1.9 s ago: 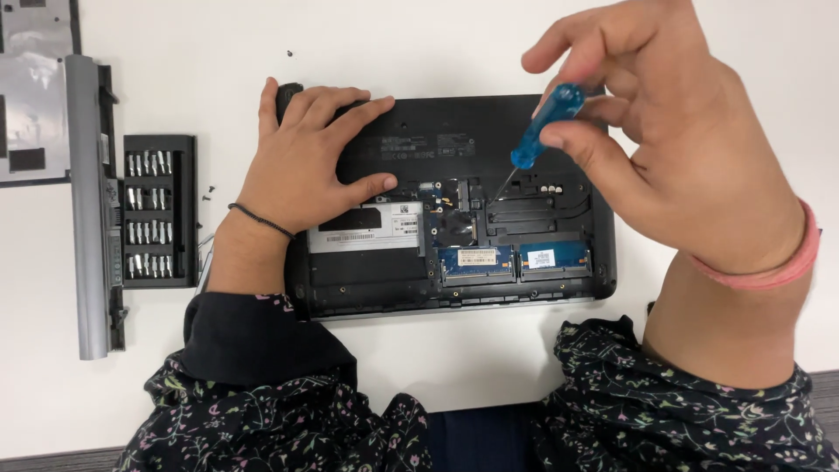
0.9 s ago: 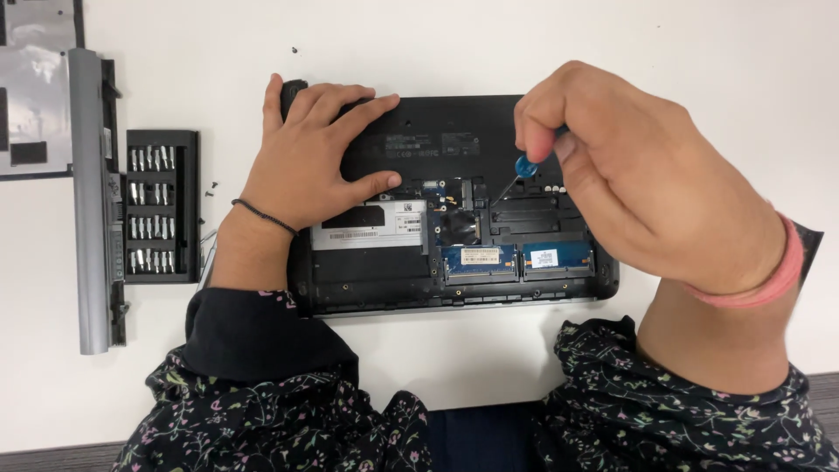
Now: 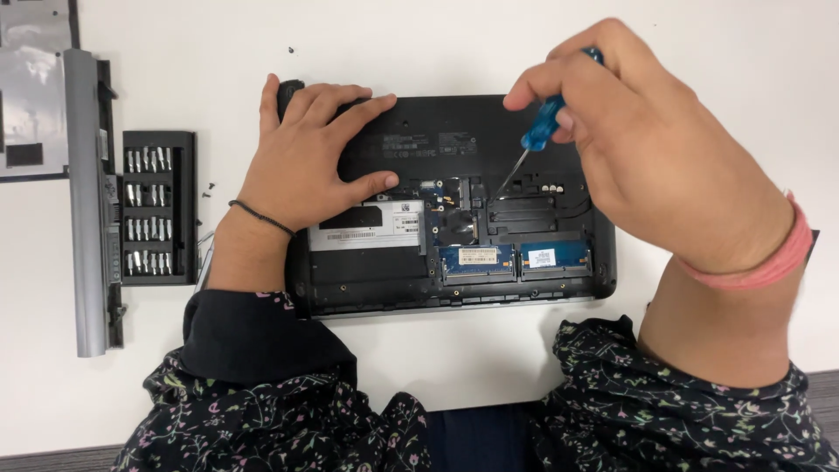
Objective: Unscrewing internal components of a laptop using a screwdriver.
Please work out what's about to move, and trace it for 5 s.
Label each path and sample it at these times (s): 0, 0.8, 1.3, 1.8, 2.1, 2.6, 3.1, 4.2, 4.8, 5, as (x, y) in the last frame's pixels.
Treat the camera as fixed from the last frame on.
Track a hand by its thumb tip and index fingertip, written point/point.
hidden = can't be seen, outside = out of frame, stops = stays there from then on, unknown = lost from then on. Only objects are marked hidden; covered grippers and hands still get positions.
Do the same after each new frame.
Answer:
blue-handled screwdriver: (540, 132) (530, 160) (538, 154) (528, 150) (527, 157) (531, 171) (529, 160) (519, 170) (517, 176) (526, 159)
right hand: (584, 109)/(528, 95) (550, 134)/(541, 126) (591, 138)/(553, 129) (566, 132)/(545, 107) (556, 154)/(534, 133) (541, 158)/(583, 158) (538, 145)/(540, 115) (533, 177)/(556, 155) (530, 172)/(534, 152) (528, 149)/(533, 110)

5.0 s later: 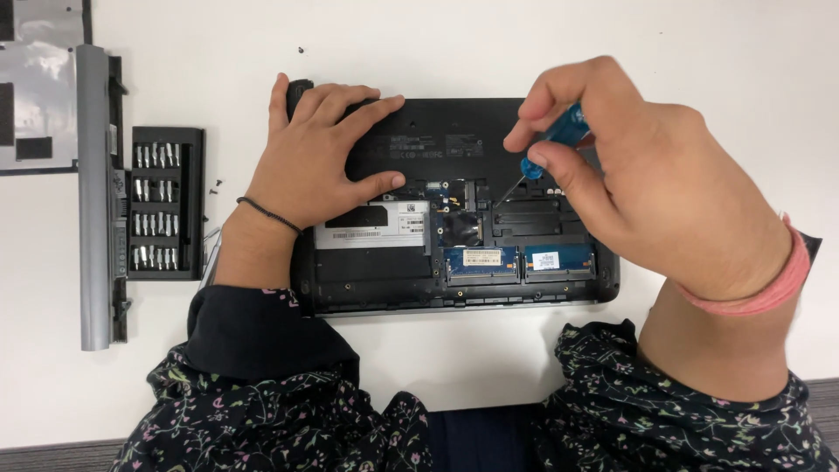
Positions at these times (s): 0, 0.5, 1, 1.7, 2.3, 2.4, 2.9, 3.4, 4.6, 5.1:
blue-handled screwdriver: (537, 160) (524, 174) (528, 177) (533, 171) (539, 169) (539, 174) (535, 177) (533, 168) (549, 171) (559, 153)
right hand: (539, 151)/(545, 112) (526, 182)/(520, 158) (545, 176)/(540, 155) (526, 185)/(546, 162) (558, 155)/(535, 131) (564, 163)/(528, 141) (578, 165)/(548, 157) (553, 154)/(535, 142) (571, 167)/(542, 161) (578, 148)/(550, 132)

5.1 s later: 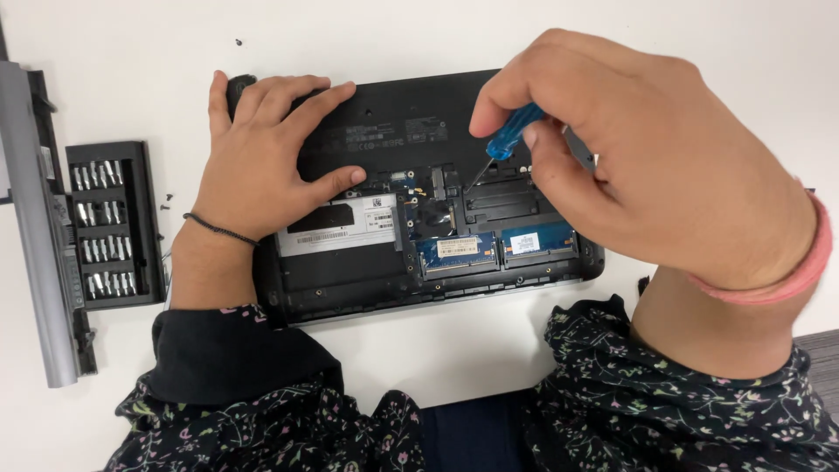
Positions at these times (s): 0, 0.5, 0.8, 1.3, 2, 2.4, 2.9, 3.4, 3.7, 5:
blue-handled screwdriver: (505, 142) (504, 157) (502, 161) (487, 162) (495, 158) (528, 146) (507, 174) (506, 148) (521, 156) (495, 149)
right hand: (524, 134)/(491, 119) (515, 134)/(493, 128) (498, 122)/(485, 108) (499, 115)/(469, 104) (497, 115)/(487, 108) (555, 102)/(536, 118) (526, 172)/(497, 165) (528, 138)/(503, 123) (528, 176)/(512, 129) (502, 132)/(495, 114)

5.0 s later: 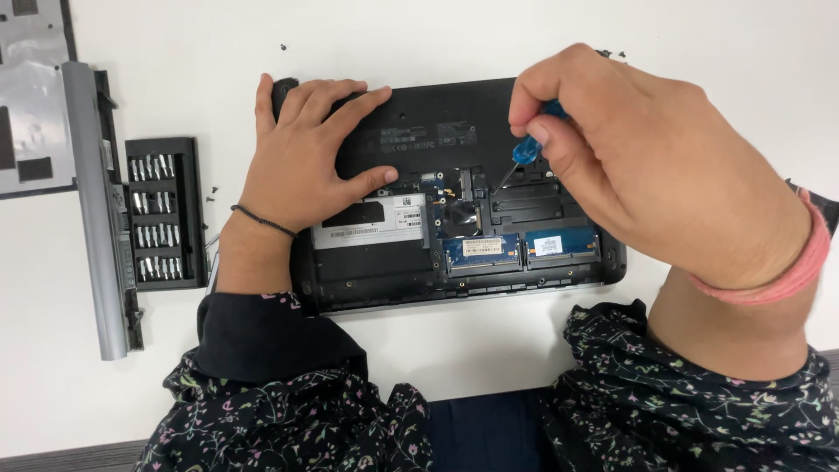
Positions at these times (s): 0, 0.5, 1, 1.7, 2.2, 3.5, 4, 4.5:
blue-handled screwdriver: (528, 148) (531, 160) (530, 154) (544, 140) (515, 166) (527, 163) (533, 174) (528, 170)
right hand: (536, 132)/(530, 115) (564, 150)/(532, 142) (542, 133)/(527, 116) (569, 107)/(535, 68) (523, 177)/(512, 150) (557, 143)/(531, 149) (560, 175)/(529, 155) (568, 175)/(531, 147)

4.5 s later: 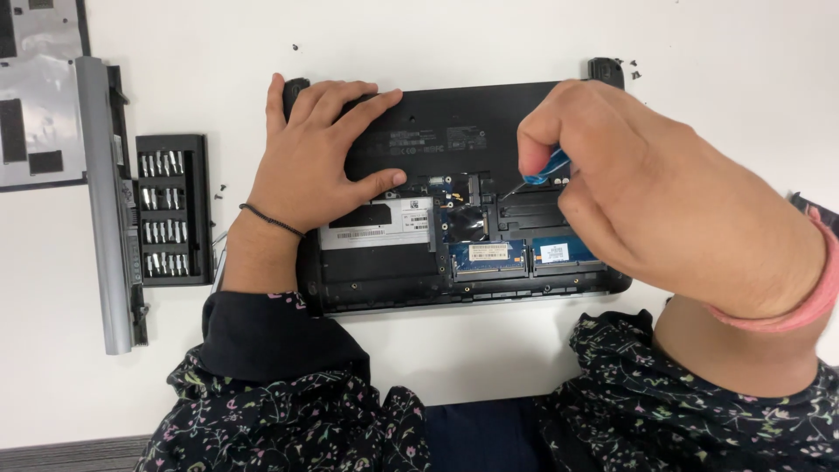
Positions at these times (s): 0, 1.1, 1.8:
blue-handled screwdriver: (541, 174) (543, 176) (553, 159)
right hand: (582, 180)/(546, 151) (527, 196)/(530, 166) (579, 139)/(575, 103)

